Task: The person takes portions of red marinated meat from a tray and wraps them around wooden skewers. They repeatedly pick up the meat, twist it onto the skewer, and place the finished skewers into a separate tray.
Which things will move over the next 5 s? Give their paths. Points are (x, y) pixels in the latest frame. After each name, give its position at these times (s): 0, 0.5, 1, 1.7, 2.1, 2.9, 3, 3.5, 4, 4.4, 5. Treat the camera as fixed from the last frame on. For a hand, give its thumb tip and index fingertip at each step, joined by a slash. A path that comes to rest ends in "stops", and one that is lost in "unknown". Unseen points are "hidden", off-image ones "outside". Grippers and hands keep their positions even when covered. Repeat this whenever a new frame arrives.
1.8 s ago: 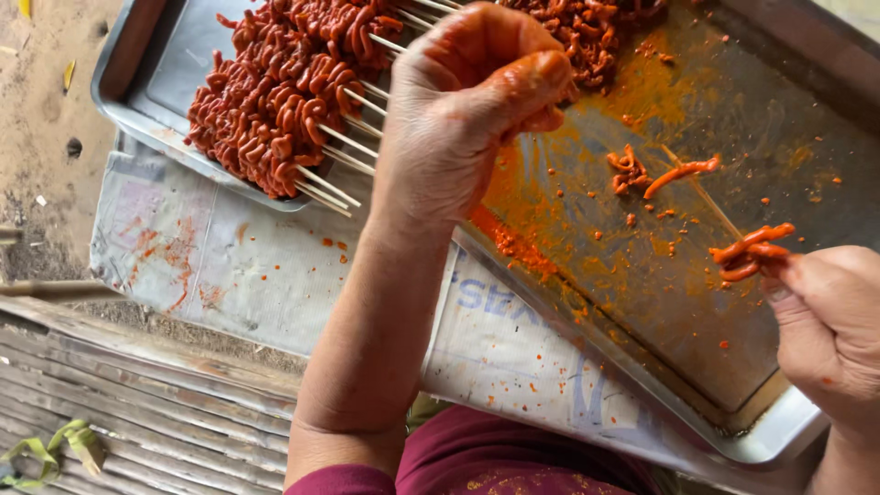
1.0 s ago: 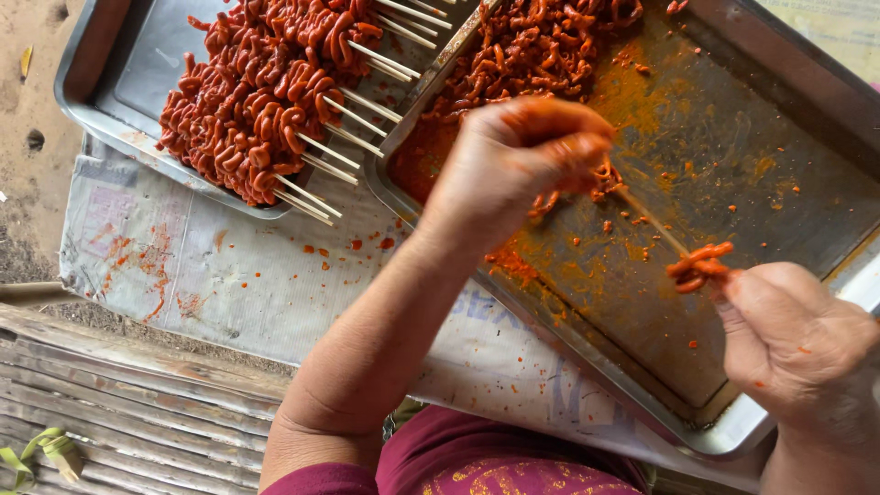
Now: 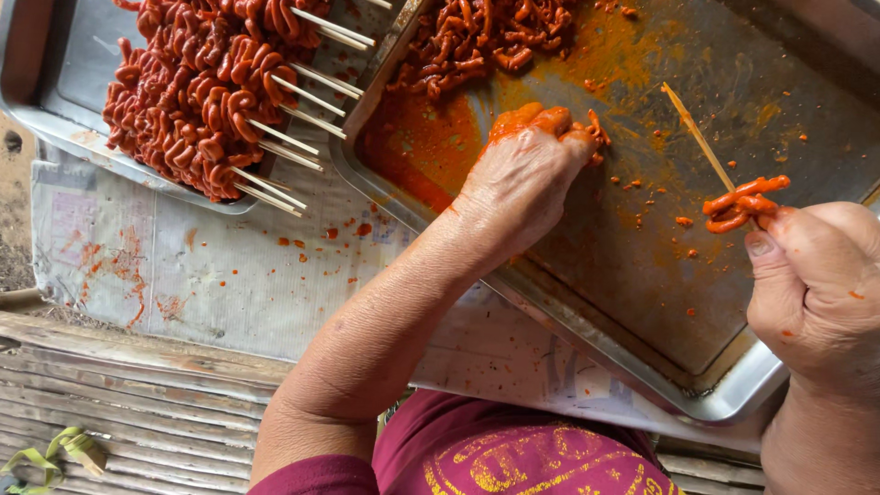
wooden skewer with red meat: (736, 197) (724, 202) (723, 198) (731, 192) (766, 185) (715, 206) (705, 211) (692, 219) (691, 217) stops
long strip of red marinated meat: hidden hidden hidden hidden (542, 132) (585, 149) (579, 136) (602, 130) (608, 137) (609, 139) (620, 134)
left hand: (548, 170)/(566, 151) (556, 69)/(561, 79) (583, 147)/(587, 111) (542, 100)/(566, 89) (491, 87)/(505, 102) (585, 109)/(596, 95) (582, 93)/(599, 93) (593, 104)/(602, 81) (608, 117)/(609, 99) (633, 131)/(630, 99) (596, 107)/(607, 87)
right hand: (757, 230)/(744, 218) (750, 235)/(740, 224) (747, 233)/(737, 222) (762, 218)/(763, 217) (782, 217)/(773, 208) (740, 229)/(742, 229) (732, 234)/(735, 235) (720, 240)/(721, 242) (719, 241)/(719, 243) (703, 234)/(716, 239) (708, 231)/(715, 235)

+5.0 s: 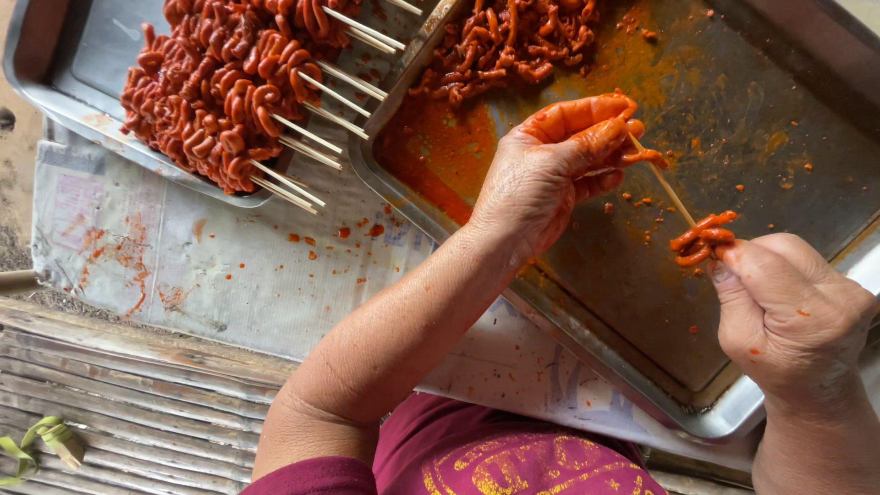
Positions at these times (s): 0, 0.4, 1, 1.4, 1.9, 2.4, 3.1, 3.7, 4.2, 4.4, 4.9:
long strip of red marinated meat: (639, 154) (638, 154) (638, 145) (636, 145) (626, 153) (626, 160) (654, 147) (642, 153) (655, 156) (671, 166) (699, 218)
left hand: (613, 124)/(623, 104) (616, 135)/(631, 118) (621, 130)/(622, 71) (611, 126)/(612, 106) (623, 136)/(623, 113) (629, 146)/(625, 133) (625, 146)/(640, 127) (621, 126)/(621, 107) (633, 137)/(652, 130) (645, 154)/(666, 151) (698, 217)/(709, 216)

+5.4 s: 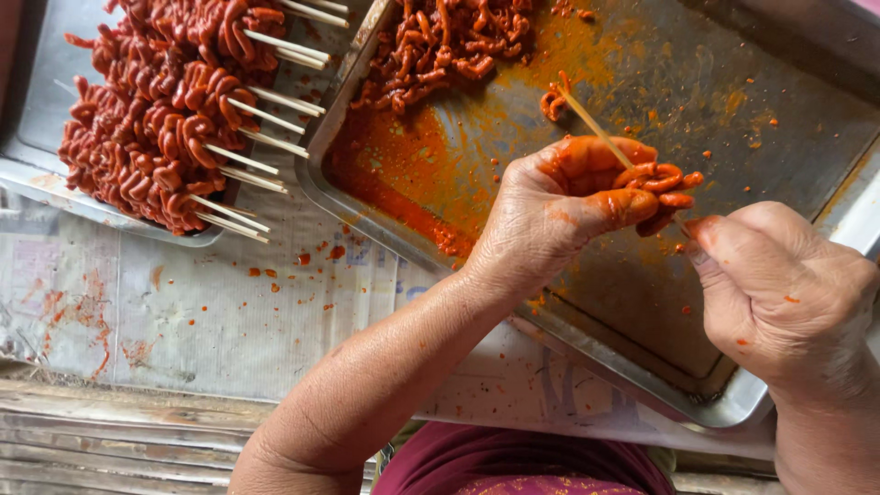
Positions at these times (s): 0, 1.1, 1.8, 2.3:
wooden skewer with red meat: (655, 190) (650, 213) (840, 101) (852, 86)
long strip of red marinated meat: (646, 179) (641, 201) (835, 86) (846, 72)
left hand: (643, 191)/(647, 166) (637, 211)/(640, 187) (725, 350)/(740, 284) (548, 114)/(545, 30)
right hand: (695, 240)/(704, 233) (686, 244)/(687, 237) (866, 164)/(857, 164) (871, 156)/(866, 152)

